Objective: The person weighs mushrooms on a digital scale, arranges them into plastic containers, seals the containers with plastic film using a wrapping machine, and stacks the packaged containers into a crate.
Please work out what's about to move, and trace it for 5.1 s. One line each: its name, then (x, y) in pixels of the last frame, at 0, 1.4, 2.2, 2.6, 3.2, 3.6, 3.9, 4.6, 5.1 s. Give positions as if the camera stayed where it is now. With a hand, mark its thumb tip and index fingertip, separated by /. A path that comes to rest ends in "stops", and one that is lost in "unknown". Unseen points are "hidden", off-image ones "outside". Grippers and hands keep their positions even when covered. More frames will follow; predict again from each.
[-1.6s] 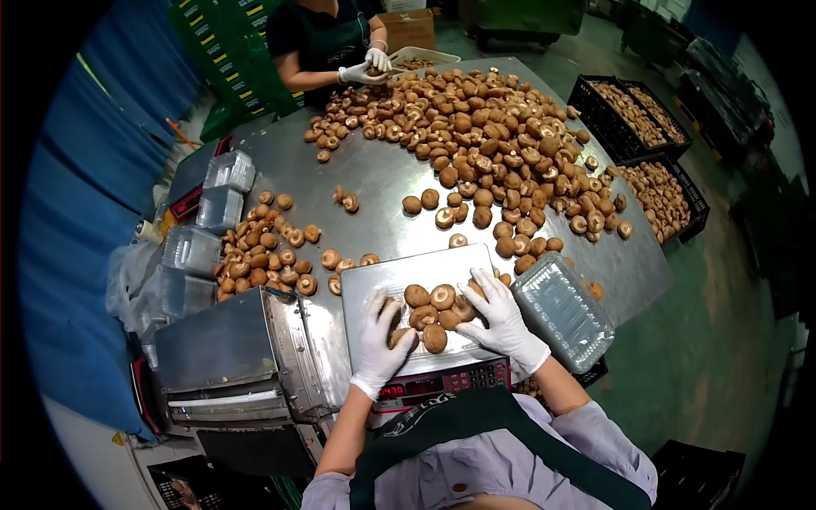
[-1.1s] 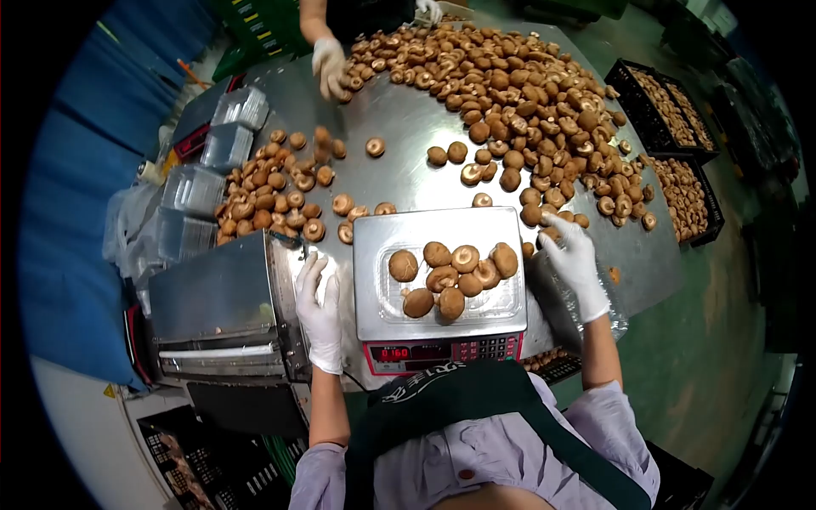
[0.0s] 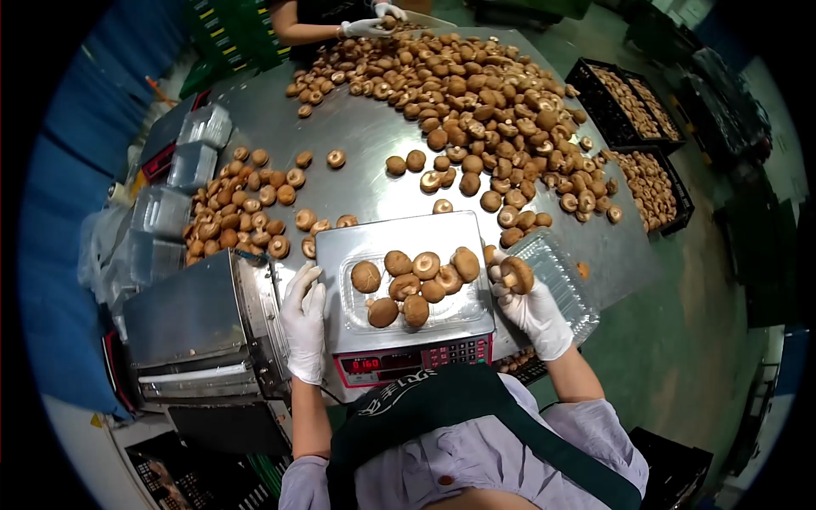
clear plastic tray of mushrooms: (411, 287) (415, 286) (240, 301) (179, 322) stops
brown shiitake mushroom: (516, 274) (464, 301) (277, 323) (195, 335) (188, 342) stops
round brown shiitake mushroom: (366, 277) (368, 274) (214, 285) (163, 311) (156, 311) (162, 350) (299, 378) hidden hidden
round brown shiitake mushroom: hidden hidden hidden hidden hidden hidden hidden (220, 224) (200, 220)
left hand: (320, 288)/(317, 272) (340, 290)/(331, 275) (188, 310)/(188, 290) (149, 337)/(145, 318) (146, 328)/(140, 307) (157, 371)/(138, 349) (148, 330)/(141, 309) (212, 234)/(219, 215) (191, 222)/(204, 207)
right hand: (519, 273)/(493, 257) (492, 262)/(492, 260) (284, 287)/(293, 292) (205, 304)/(217, 308) (184, 318)/(194, 305) (141, 368)/(137, 335) (279, 387)/(283, 366) (464, 376)/(478, 366) (448, 375)/(462, 361)

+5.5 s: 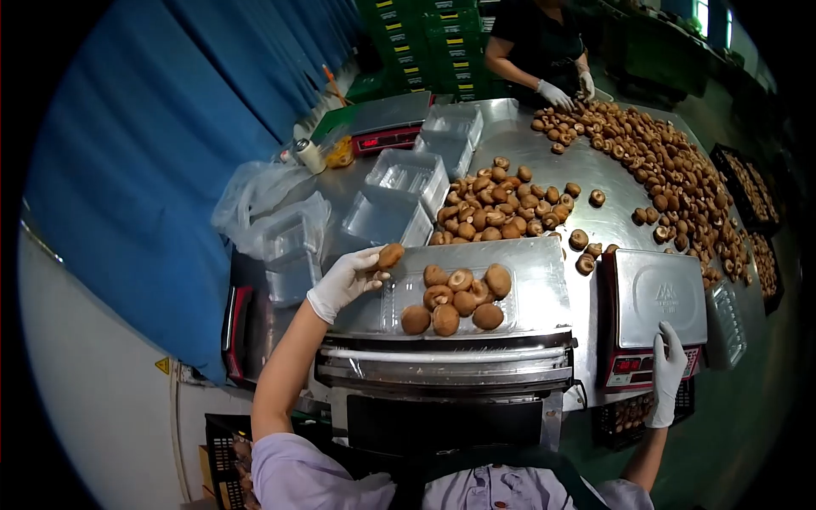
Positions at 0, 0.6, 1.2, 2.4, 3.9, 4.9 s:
clear plastic tray of mushrooms: (449, 298) (449, 298) (449, 298) (449, 298) (504, 453) (644, 434)
brown shiitake mushroom: (487, 316) (487, 316) (487, 316) (487, 316) hidden (675, 451)
round brown shiitake mushroom: (390, 256) (405, 288) (405, 288) (405, 288) (450, 449) (612, 437)
clear plastic wrapping film: hidden hidden (460, 365) (452, 292) (506, 436) (642, 428)
left hand: (379, 255)/(392, 248) (375, 289)/(378, 274) (368, 374)/(369, 371) (375, 291)/(384, 291) (467, 448)/(471, 439) (632, 402)/(627, 404)
right hand: (659, 339)/(663, 324) (575, 333)/(577, 317) (553, 381)/(549, 377) (518, 279)/(524, 281) (534, 444)/(522, 435) (658, 418)/(647, 414)

